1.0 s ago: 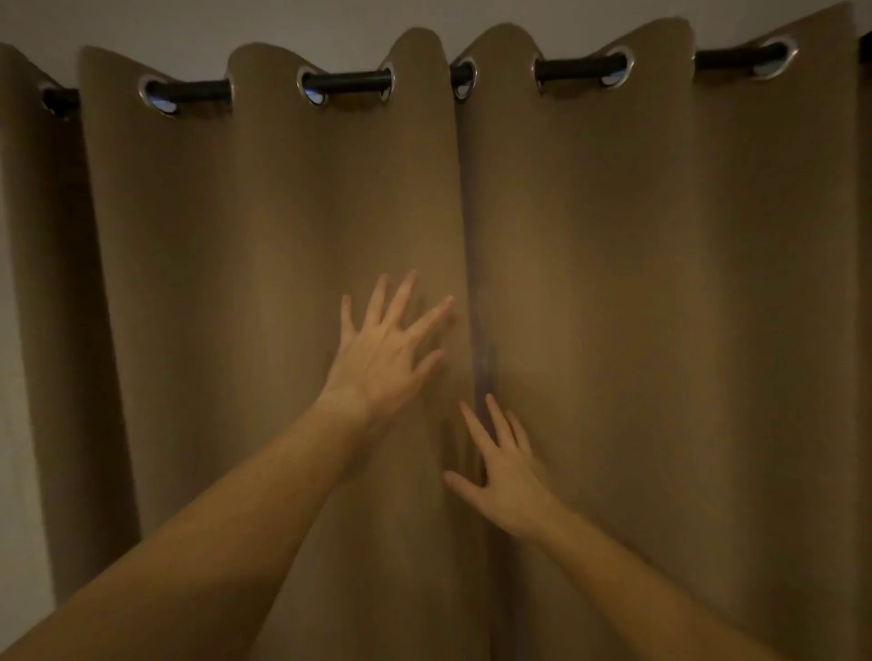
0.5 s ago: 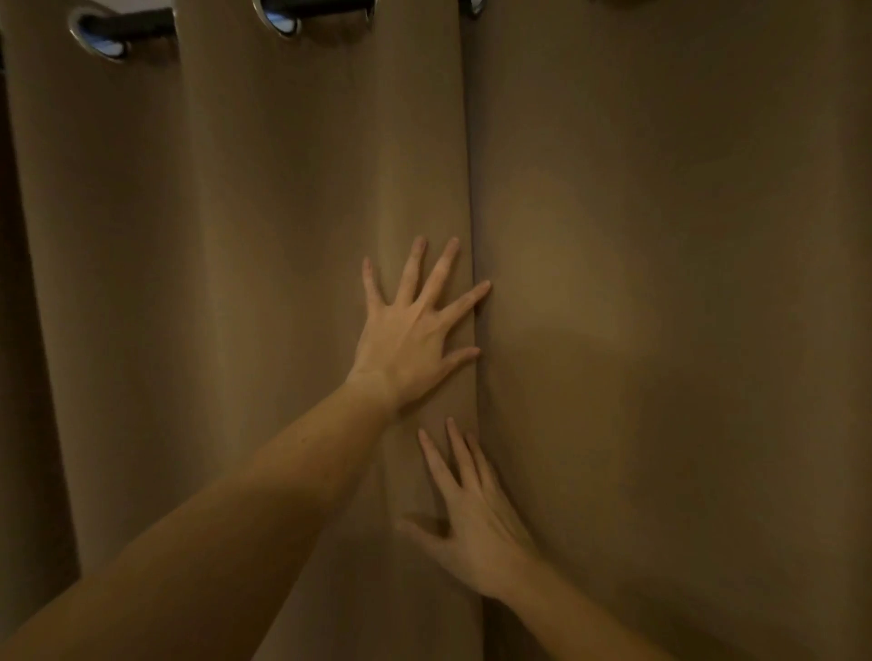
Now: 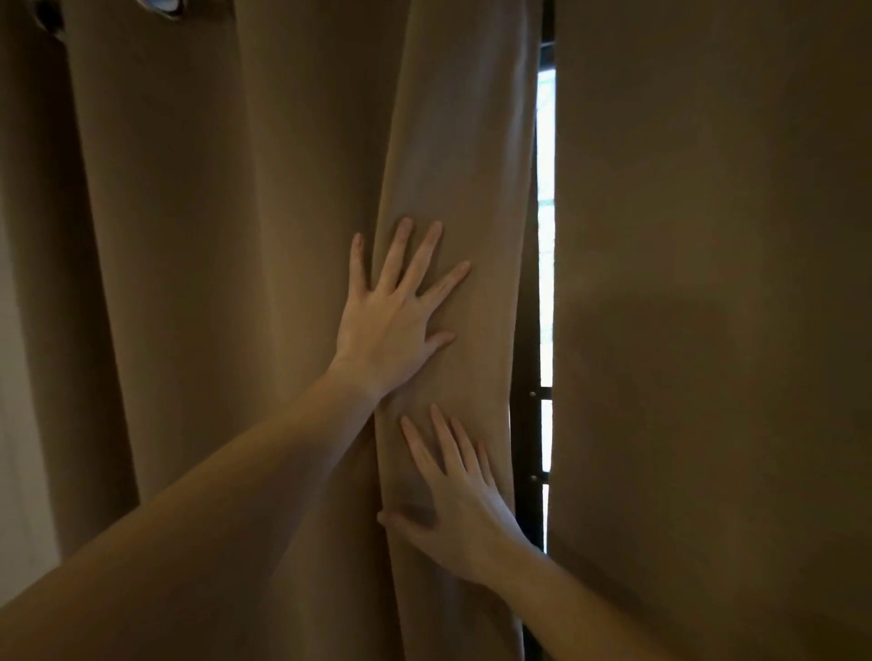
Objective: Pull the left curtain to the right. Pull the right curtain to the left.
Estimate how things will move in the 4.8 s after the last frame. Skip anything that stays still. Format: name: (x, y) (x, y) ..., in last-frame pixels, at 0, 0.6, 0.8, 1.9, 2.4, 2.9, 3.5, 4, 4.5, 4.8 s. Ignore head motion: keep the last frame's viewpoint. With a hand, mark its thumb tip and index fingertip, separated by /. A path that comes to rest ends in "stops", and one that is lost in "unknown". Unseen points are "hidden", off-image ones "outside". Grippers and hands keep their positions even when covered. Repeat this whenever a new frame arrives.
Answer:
brown grommet curtain panel: (286, 327) (197, 319) (169, 317) (78, 331) (51, 333) (46, 350) (25, 386) (0, 396) stops
left hand: (461, 330)/(465, 250) (288, 323)/(287, 258) (241, 325)/(239, 261) (83, 320)/(74, 269) (63, 312)/(53, 262) (81, 327)/(73, 278) (136, 342)/(127, 291) (243, 365)/(236, 308) (410, 348)/(408, 284) (493, 312)/(496, 247)
right hand: (382, 515)/(412, 415) (216, 493)/(236, 402) (143, 485)/(185, 399) (9, 483)/(33, 407) outside/(13, 399) (28, 488)/(52, 419) (120, 541)/(135, 458) (271, 555)/(282, 478) (415, 522)/(418, 449) (481, 493)/(485, 421)

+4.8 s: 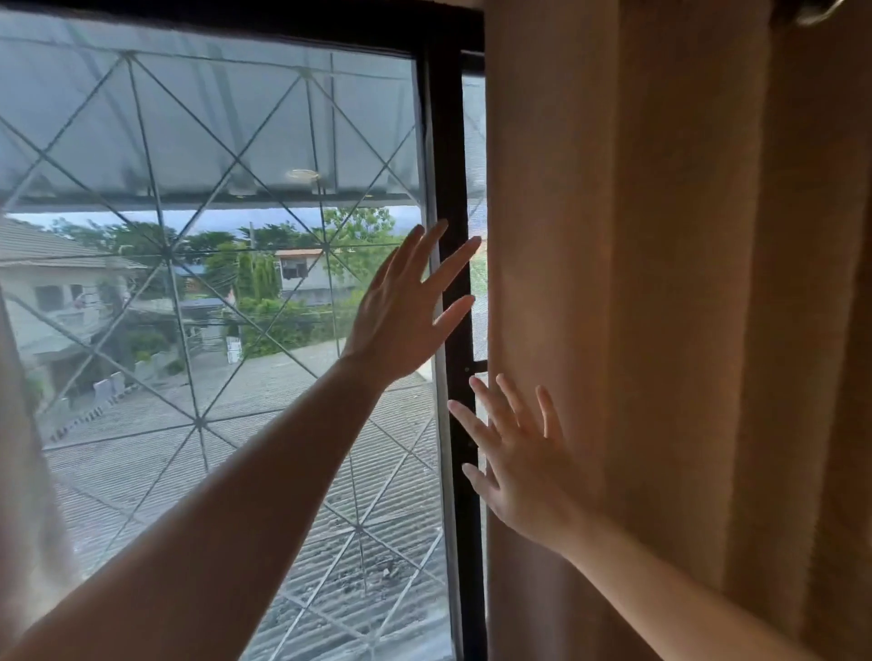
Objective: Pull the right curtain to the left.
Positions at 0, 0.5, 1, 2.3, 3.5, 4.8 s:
brown grommet curtain panel: (681, 327) (729, 316) (795, 296) (843, 275) outside outside
left hand: (469, 293)/(468, 232) (593, 284)/(588, 220) (635, 279)/(625, 221) (773, 262)/(774, 214) (864, 244)/(861, 200) (853, 265)/(862, 222)
right hand: (462, 463)/(457, 396) (553, 436)/(550, 375) (600, 418)/(592, 365) (716, 368)/(721, 322) (806, 345)/(812, 303) (786, 385)/(790, 338)

